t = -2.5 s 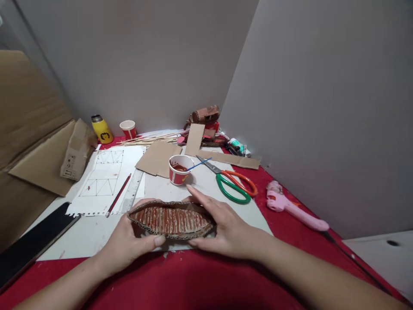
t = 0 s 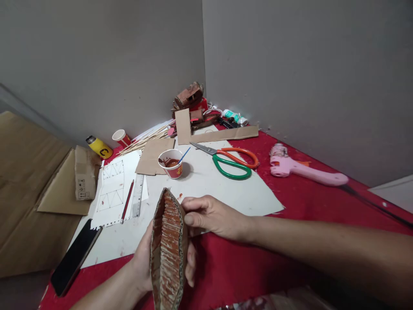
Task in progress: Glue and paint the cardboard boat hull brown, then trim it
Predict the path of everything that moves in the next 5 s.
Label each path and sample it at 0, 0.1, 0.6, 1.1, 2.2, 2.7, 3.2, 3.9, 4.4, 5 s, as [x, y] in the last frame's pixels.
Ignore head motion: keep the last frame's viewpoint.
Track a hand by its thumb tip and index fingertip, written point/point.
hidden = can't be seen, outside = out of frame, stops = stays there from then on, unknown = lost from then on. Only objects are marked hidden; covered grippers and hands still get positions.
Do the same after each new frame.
cardboard boat hull with brown ribbed interior: [169, 250] [171, 250] [175, 253] [175, 250] [148, 210] [155, 200] [155, 207] [165, 221] [163, 218] [163, 218]
left hand: [162, 213]/[192, 255] [163, 214]/[196, 248] [166, 220]/[202, 247] [163, 211]/[196, 245] [128, 196]/[145, 189] [124, 190]/[133, 180] [129, 193]/[135, 186] [122, 214]/[126, 202] [125, 196]/[129, 198] [125, 194]/[133, 211]
right hand: [184, 220]/[181, 229] [187, 222]/[182, 231] [190, 224]/[180, 231] [185, 216]/[180, 221] [178, 215]/[172, 209] [181, 238]/[178, 195] [181, 232]/[188, 223] [208, 216]/[198, 214] [204, 121]/[204, 114] [191, 122]/[190, 117]

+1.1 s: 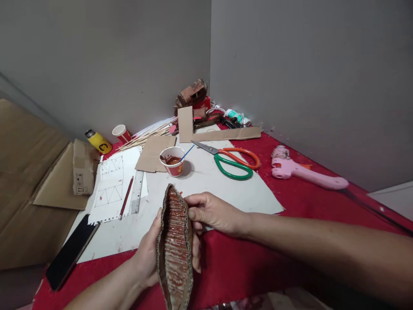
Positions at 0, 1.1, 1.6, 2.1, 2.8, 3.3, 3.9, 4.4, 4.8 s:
cardboard boat hull with brown ribbed interior: [175, 247] [147, 207] [155, 197] [155, 204] [165, 218] [162, 215] stops
finished cardboard boat with canopy and pink round sign: [201, 118] [201, 118] [201, 118] [201, 118] [201, 118] [201, 118] [197, 119] [209, 106] [220, 99]
left hand: [163, 208]/[196, 243] [127, 192]/[146, 185] [124, 185]/[133, 176] [129, 189]/[135, 182] [121, 209]/[125, 198] [124, 191]/[128, 193] [124, 189]/[132, 207] [127, 191]/[138, 204] [137, 194]/[142, 203]
right hand: [187, 213]/[181, 219] [179, 213]/[172, 206] [181, 236]/[178, 192] [182, 229]/[188, 221] [209, 214]/[198, 212] [208, 118]/[207, 112] [194, 119]/[193, 114] [210, 100]/[212, 96] unknown

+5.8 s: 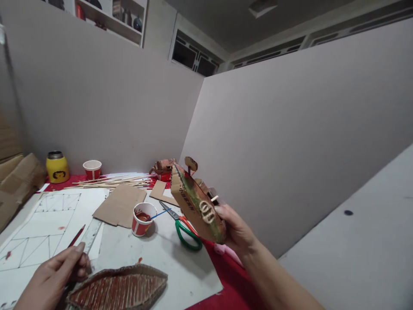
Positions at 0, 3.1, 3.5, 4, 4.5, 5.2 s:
finished cardboard boat with canopy and pink round sign: [198, 203] [186, 188] [174, 190] [170, 189] stops
right hand: [213, 207]/[199, 202] [190, 184]/[189, 181] [174, 185]/[174, 181] [178, 190]/[178, 184] [174, 254]/[172, 246] [169, 235]/[167, 223]

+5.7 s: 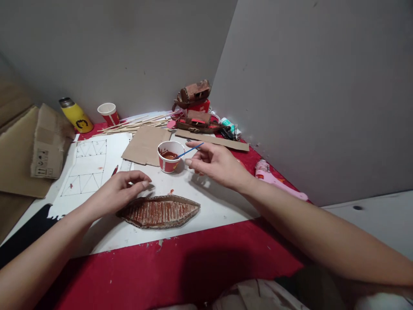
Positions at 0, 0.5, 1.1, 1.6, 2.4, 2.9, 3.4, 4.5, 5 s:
cardboard boat hull with brown ribbed interior: [159, 211] [158, 217] [166, 221] [169, 224] [171, 229] [172, 233] [174, 238] stops
blue paintbrush: [190, 151] [187, 148] [188, 154] [200, 144] [217, 176] [212, 192] [216, 202] [212, 205] [215, 208]
left hand: [152, 183]/[152, 187] [171, 202]/[166, 208] [162, 191]/[158, 184] [160, 175]/[163, 175] [161, 174]/[169, 176] [166, 182]/[171, 183] [168, 183]/[172, 184] [169, 190]/[172, 192] [168, 190]/[172, 192]
right hand: [185, 161]/[182, 147] [179, 152]/[174, 157] [182, 153]/[174, 154] [197, 137]/[196, 145] [215, 168]/[213, 176] [201, 191]/[196, 193] [202, 199]/[193, 198] [202, 204]/[191, 203] [205, 206]/[191, 204]

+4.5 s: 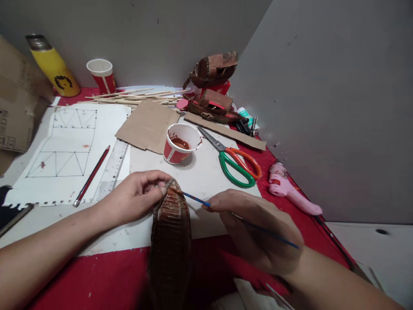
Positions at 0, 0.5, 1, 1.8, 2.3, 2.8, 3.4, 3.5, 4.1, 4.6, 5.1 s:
cardboard boat hull with brown ribbed interior: [170, 245] [170, 245] [171, 246] [170, 246] [170, 247] [169, 248] [170, 248] [169, 248] [166, 249] stops
blue paintbrush: [235, 218] [238, 222] [240, 227] [234, 237] [243, 253] [231, 245] [249, 244] [232, 242] [235, 240] [231, 236] [231, 251]
left hand: [173, 187]/[176, 188] [173, 187]/[176, 189] [172, 187]/[176, 190] [173, 187]/[176, 189] [171, 189]/[176, 190] [170, 191]/[175, 190] [170, 192]/[176, 191] [170, 191]/[176, 190] [169, 191]/[176, 190] [168, 191]/[177, 191] [166, 205]/[177, 194]
right hand: [222, 215]/[213, 216] [225, 218]/[212, 217] [224, 218]/[211, 216] [224, 234]/[205, 228] [227, 239]/[206, 241] [224, 235]/[210, 243] [224, 230]/[213, 237] [222, 235]/[207, 239] [221, 231]/[209, 239] [218, 227]/[206, 234] [215, 242]/[203, 246]

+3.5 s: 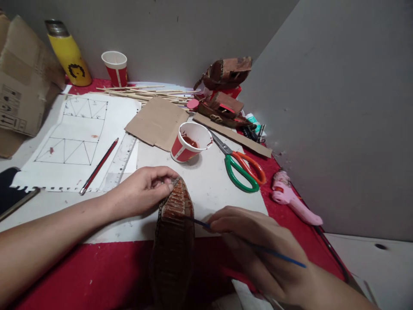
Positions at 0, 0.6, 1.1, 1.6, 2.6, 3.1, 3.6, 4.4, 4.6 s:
cardboard boat hull with brown ribbed interior: [173, 243] [170, 243] [167, 244] [166, 244] [165, 244] [168, 243] stops
blue paintbrush: [242, 240] [244, 239] [240, 234] [240, 250] [225, 253] [235, 254] [262, 254] [226, 242] [259, 251]
left hand: [177, 187]/[183, 187] [177, 187]/[183, 187] [176, 187]/[183, 188] [172, 201]/[183, 190] [174, 202]/[182, 174] [176, 201]/[182, 168] [171, 197]/[176, 174] [168, 201]/[177, 181] [169, 201]/[177, 182]
right hand: [231, 233]/[217, 235] [229, 230]/[217, 236] [226, 226]/[214, 231] [222, 239]/[211, 242] [224, 249]/[216, 265] [222, 244]/[210, 250] [240, 246]/[227, 242] [216, 238]/[203, 235] [236, 241]/[223, 233]

